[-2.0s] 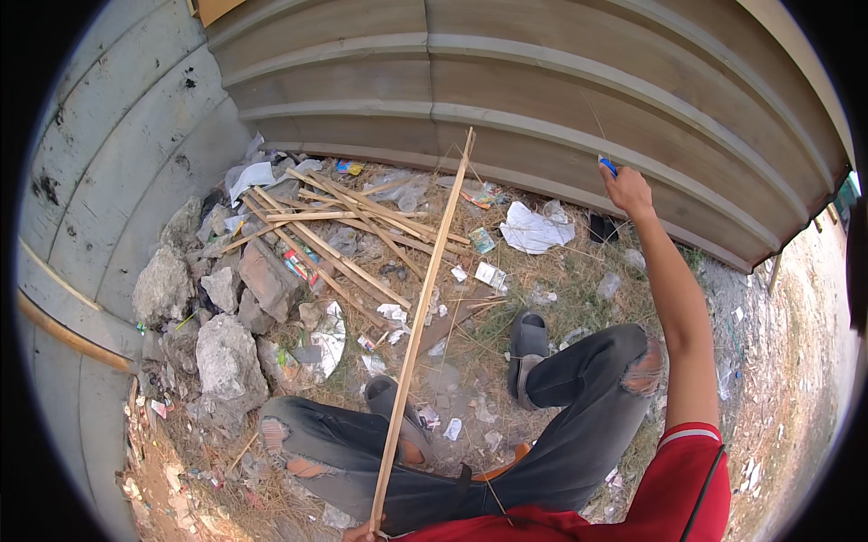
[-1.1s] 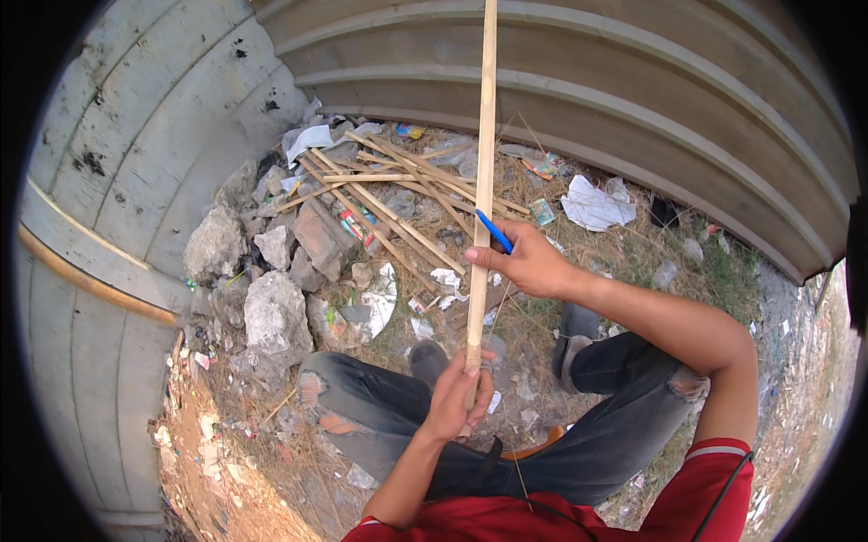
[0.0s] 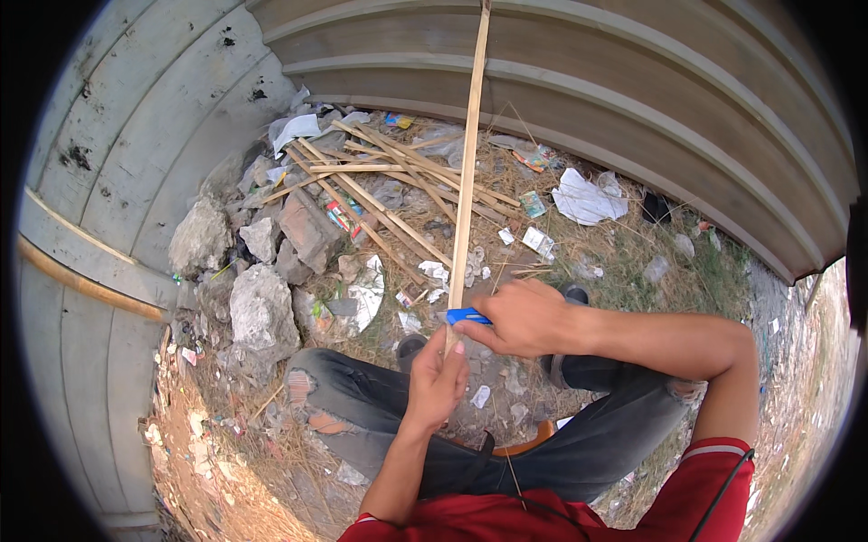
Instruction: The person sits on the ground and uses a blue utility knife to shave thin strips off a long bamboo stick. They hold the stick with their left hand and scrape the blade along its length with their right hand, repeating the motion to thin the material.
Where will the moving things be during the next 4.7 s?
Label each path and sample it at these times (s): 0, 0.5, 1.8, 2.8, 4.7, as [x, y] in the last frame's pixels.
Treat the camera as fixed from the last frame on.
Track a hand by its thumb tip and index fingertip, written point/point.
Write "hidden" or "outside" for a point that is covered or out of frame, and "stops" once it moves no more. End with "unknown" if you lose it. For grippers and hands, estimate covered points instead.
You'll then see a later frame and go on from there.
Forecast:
long bamboo stick: [465, 210] [491, 241] [444, 249] [453, 205] [536, 275]
blue utility knife: [469, 317] [510, 216] [572, 152] [475, 293] [653, 119]
left hand: [462, 346]/[467, 326] [470, 383]/[470, 354] [414, 431]/[423, 404] [463, 354]/[462, 323] [422, 490]/[435, 463]
right hand: [465, 329]/[486, 321] [503, 228]/[531, 239] [560, 158]/[585, 174] [465, 324]/[479, 292] [647, 118]/[655, 145]

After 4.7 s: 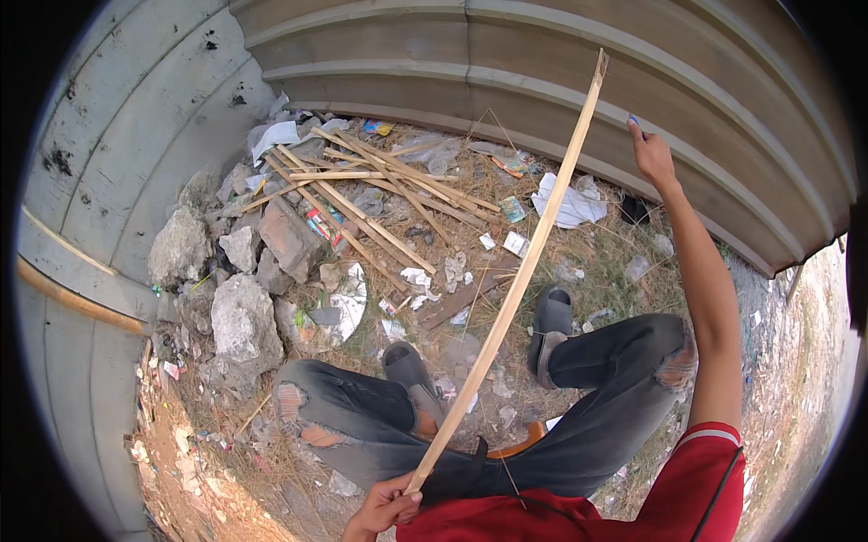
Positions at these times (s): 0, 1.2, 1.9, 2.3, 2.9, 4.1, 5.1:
long bamboo stick: [522, 278] [480, 240] [455, 250] [475, 299] [485, 290] [494, 271] [488, 227]
blue utility knife: [633, 125] [505, 251] [468, 269] [530, 191] [619, 177] [563, 160] [531, 192]
left hand: [420, 497]/[430, 469] [457, 331]/[473, 317] [442, 327]/[454, 316] [445, 395]/[458, 388] [426, 417]/[438, 403] [441, 398]/[455, 387] [448, 369]/[459, 348]
right hand: [628, 124]/[635, 149] [495, 260]/[508, 267] [466, 276]/[498, 265] [525, 191]/[552, 205] [610, 177]/[626, 192] [530, 172]/[534, 180] [493, 214]/[493, 221]

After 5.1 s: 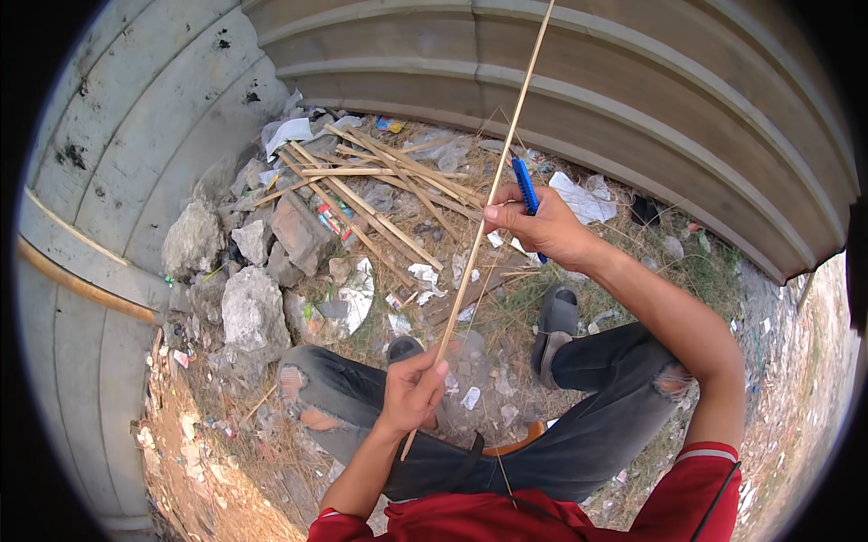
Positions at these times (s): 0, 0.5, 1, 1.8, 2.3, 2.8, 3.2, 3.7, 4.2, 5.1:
long bamboo stick: [484, 224] [490, 224] [460, 205] [559, 255] [457, 198] [453, 176] [477, 204] [510, 292] [515, 301] [518, 306]
blue utility knife: [526, 190] [528, 189] [471, 308] [581, 160] [498, 260] [466, 300] [500, 196] [597, 159] [609, 165] [610, 150]
left hand: [443, 363]/[455, 343] [457, 370]/[456, 343] [449, 332]/[439, 311] [474, 419]/[468, 397] [449, 328]/[444, 311] [447, 320]/[455, 312] [459, 349]/[459, 326] [420, 446]/[422, 426] [403, 476]/[408, 468] [400, 482]/[409, 474]
right hand: [487, 211]/[490, 218] [503, 205]/[522, 208] [463, 324]/[501, 317] [577, 160]/[601, 190] [489, 274]/[521, 267] [462, 320]/[498, 298] [489, 204]/[524, 212] [586, 159]/[610, 179] [599, 166]/[624, 178] [593, 161]/[613, 168]

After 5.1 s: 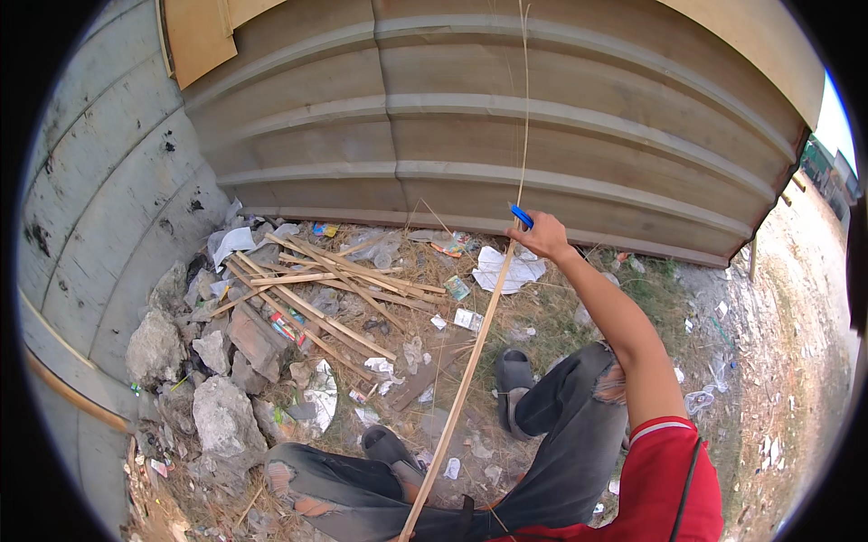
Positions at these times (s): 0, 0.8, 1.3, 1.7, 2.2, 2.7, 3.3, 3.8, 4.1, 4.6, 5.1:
long bamboo stick: [468, 373] [467, 386] [425, 359] [409, 263] [413, 262] [384, 286] [452, 324] [403, 288] [403, 293] [464, 322] [456, 302]
blue utility knife: [522, 217] [514, 243] [558, 247] [423, 289] [430, 303] [410, 362] [483, 228] [425, 315] [421, 364] [507, 221] [495, 206]
left hand: outside outside/[406, 537] [404, 534]/[415, 520] [411, 445]/[421, 424] [415, 392]/[419, 370] [396, 379]/[401, 366] [436, 439]/[441, 415] [406, 414]/[410, 391] [405, 414]/[409, 391] [435, 453]/[441, 432] [425, 442]/[438, 415]
right hand: [508, 231]/[529, 231] [526, 242]/[521, 237] [560, 252]/[569, 247] [398, 321]/[399, 303] [417, 315]/[437, 313] [404, 372]/[431, 365] [470, 228]/[497, 246] [417, 323]/[445, 325] [416, 371]/[445, 364] [493, 219]/[513, 240] [476, 198]/[474, 215]

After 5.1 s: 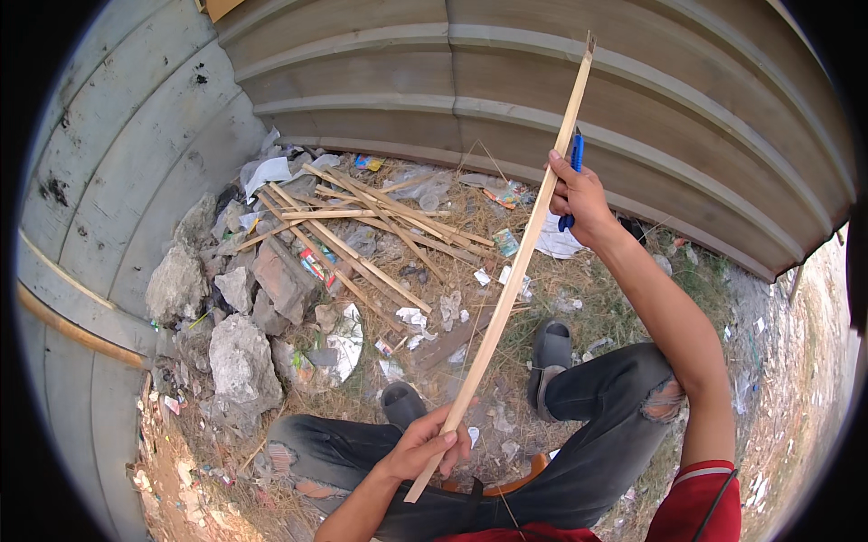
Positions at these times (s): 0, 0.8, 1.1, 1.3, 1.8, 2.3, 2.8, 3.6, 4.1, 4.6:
long bamboo stick: [517, 274] [419, 278] [402, 295] [411, 302] [485, 343] [508, 356] [456, 318] [539, 285] [407, 269] [431, 274]
blue utility knife: [575, 165] [444, 255] [435, 334] [428, 359] [561, 193] [630, 207] [490, 266] [609, 171] [456, 360] [448, 373]
left hand: [454, 433]/[472, 399] [403, 381]/[423, 348] [387, 375]/[407, 347] [398, 380]/[408, 352] [455, 413]/[455, 389] [461, 436]/[468, 410] [428, 399]/[449, 374] [466, 433]/[473, 420] [429, 400]/[422, 371] [438, 404]/[435, 378]
right hand: [555, 152]/[549, 171] [419, 263]/[442, 276] [425, 348]/[456, 338] [420, 370]/[453, 355] [547, 192]/[572, 207] [622, 203]/[639, 218] [462, 280]/[472, 290] [591, 158]/[577, 156] [450, 368]/[472, 352] [444, 386]/[467, 368]

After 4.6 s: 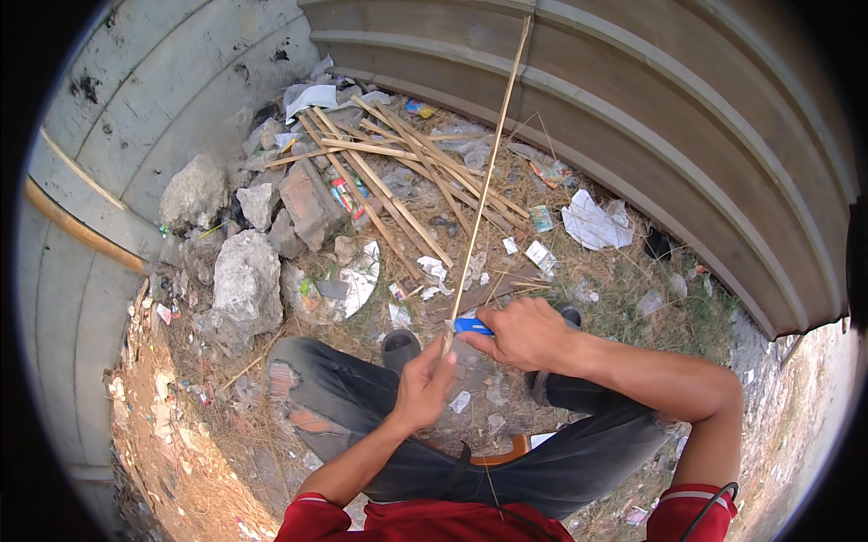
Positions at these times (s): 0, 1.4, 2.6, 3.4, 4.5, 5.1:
long bamboo stick: [477, 224] [490, 233] [510, 218] [520, 239] [487, 234] [465, 224]
blue utility knife: [473, 327] [498, 279] [532, 272] [567, 186] [512, 295] [494, 307]
left hand: [454, 357]/[455, 330] [451, 376]/[446, 349] [450, 387]/[460, 356] [455, 394]/[454, 364] [433, 369]/[461, 351] [423, 358]/[451, 344]
right hand: [468, 339]/[491, 326] [492, 290]/[519, 288] [525, 288]/[544, 278] [555, 190]/[578, 204] [501, 307]/[528, 302] [412, 520]/[422, 472]

